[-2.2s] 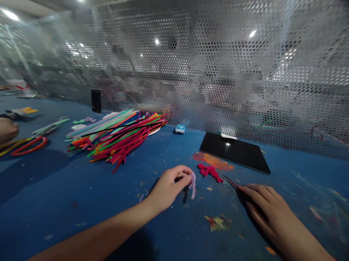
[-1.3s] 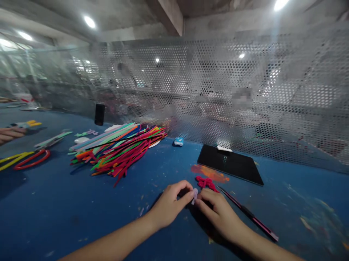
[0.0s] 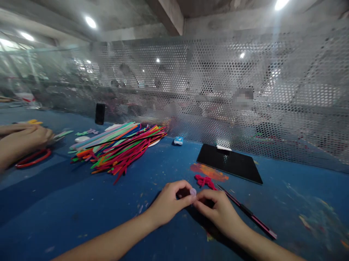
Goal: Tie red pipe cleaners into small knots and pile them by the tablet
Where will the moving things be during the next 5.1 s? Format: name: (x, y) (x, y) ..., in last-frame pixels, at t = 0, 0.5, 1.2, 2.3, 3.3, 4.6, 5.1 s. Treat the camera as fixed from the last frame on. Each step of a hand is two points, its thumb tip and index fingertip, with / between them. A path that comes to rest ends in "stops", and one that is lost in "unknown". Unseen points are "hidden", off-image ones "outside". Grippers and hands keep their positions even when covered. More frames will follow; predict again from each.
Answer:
lavender pipe cleaner: (193, 192) (192, 194) (189, 185) (189, 186) (189, 187) (190, 194) (191, 195)
left hand: (196, 196)/(196, 197) (194, 193)/(194, 199) (186, 184)/(183, 192) (188, 183)/(187, 189) (190, 184)/(187, 189) (192, 190)/(189, 184) (191, 191)/(192, 187)
right hand: (194, 201)/(192, 206) (194, 206)/(193, 207) (196, 197)/(195, 200) (199, 199)/(199, 206) (196, 202)/(197, 209) (193, 211)/(192, 217) (193, 213)/(192, 218)

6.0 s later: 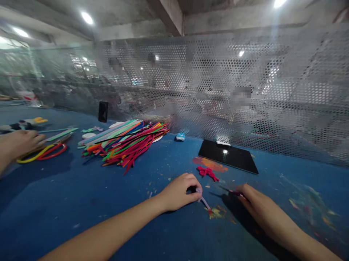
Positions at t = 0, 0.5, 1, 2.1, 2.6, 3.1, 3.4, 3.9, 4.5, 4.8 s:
lavender pipe cleaner: (202, 198) (202, 199) (206, 195) (202, 182) stops
pink and black scissors: (234, 192) (214, 202) (217, 202) (235, 194) (237, 192) (250, 189) (261, 186) (261, 186) (250, 172) (232, 170)
red pipe cleaner: hidden hidden hidden hidden hidden (202, 135) (207, 149) (217, 176) (214, 177) (218, 183)
left hand: (201, 194)/(203, 196) (203, 199)/(203, 200) (206, 199)/(206, 196) (145, 141)/(146, 140) unknown
right hand: (239, 196)/(237, 200) (215, 201)/(215, 202) (219, 202)/(220, 204) (233, 187)/(234, 193) (234, 186)/(235, 192) (238, 186)/(235, 175) (228, 193)/(216, 182) (248, 184)/(236, 182) (234, 181)/(232, 163) (218, 183)/(217, 185)

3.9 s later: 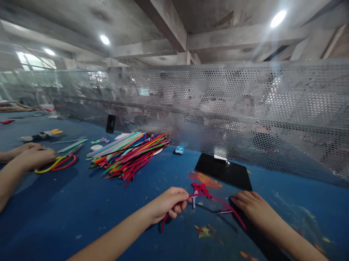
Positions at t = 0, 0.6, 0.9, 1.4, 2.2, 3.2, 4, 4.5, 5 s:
pink and black scissors: (222, 211) (231, 197) (216, 193) (218, 195) (229, 189) (222, 189) (235, 186) (241, 180) (234, 181)
red pipe cleaner: (207, 196) (201, 199) (204, 206) (211, 212) (215, 196) (213, 201) (219, 213) (211, 193) (204, 190)
left hand: (191, 197)/(189, 202) (195, 203)/(193, 210) (199, 209)/(203, 207) (212, 220)/(225, 242) (214, 224)/(232, 253) (222, 240)/outside (217, 231)/(214, 248) (198, 201)/(198, 204) (186, 186)/(185, 184)
right hand: (241, 205)/(230, 202) (219, 204)/(219, 187) (204, 205)/(204, 207) (213, 214)/(215, 217) (215, 194)/(217, 197) (211, 197)/(212, 201) (227, 188)/(224, 193) (226, 186)/(231, 190) (222, 190)/(227, 194)

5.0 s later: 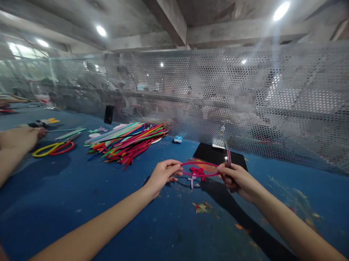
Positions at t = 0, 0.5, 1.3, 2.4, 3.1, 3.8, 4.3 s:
red pipe cleaner: (200, 169) (205, 171) (207, 175) (209, 179) (206, 179) (202, 175) (201, 169)
left hand: (182, 165)/(181, 165) (185, 167)/(186, 171) (187, 175)/(194, 187) (192, 191)/(193, 186) (193, 190)/(192, 187) (184, 176)/(188, 173) (182, 171)/(182, 173)

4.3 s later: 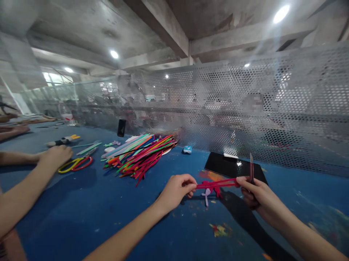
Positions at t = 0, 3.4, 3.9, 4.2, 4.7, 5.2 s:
pink and black scissors: (252, 172) (250, 188) (250, 188) (250, 188) (239, 176) (223, 185)
red pipe cleaner: (217, 183) hidden hidden outside (190, 168) (190, 173)

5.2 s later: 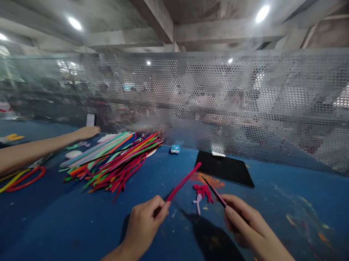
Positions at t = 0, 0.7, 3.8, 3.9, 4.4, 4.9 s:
pink and black scissors: (219, 198) (221, 194) hidden hidden (266, 244) (266, 244)
red pipe cleaner: (181, 185) (186, 189) (167, 233) (179, 221) (191, 220) (211, 249)
left hand: (169, 204)/(164, 216) (171, 208)/(164, 221) (176, 210)/(183, 234) (188, 203)/(191, 218) (185, 205)/(187, 216) (191, 219)/(195, 215)
right hand: (226, 206)/(214, 200) (226, 205)/(219, 195) (243, 225)/(238, 210) (214, 214)/(209, 211) (201, 202)/(201, 206) (218, 224)/(218, 227)

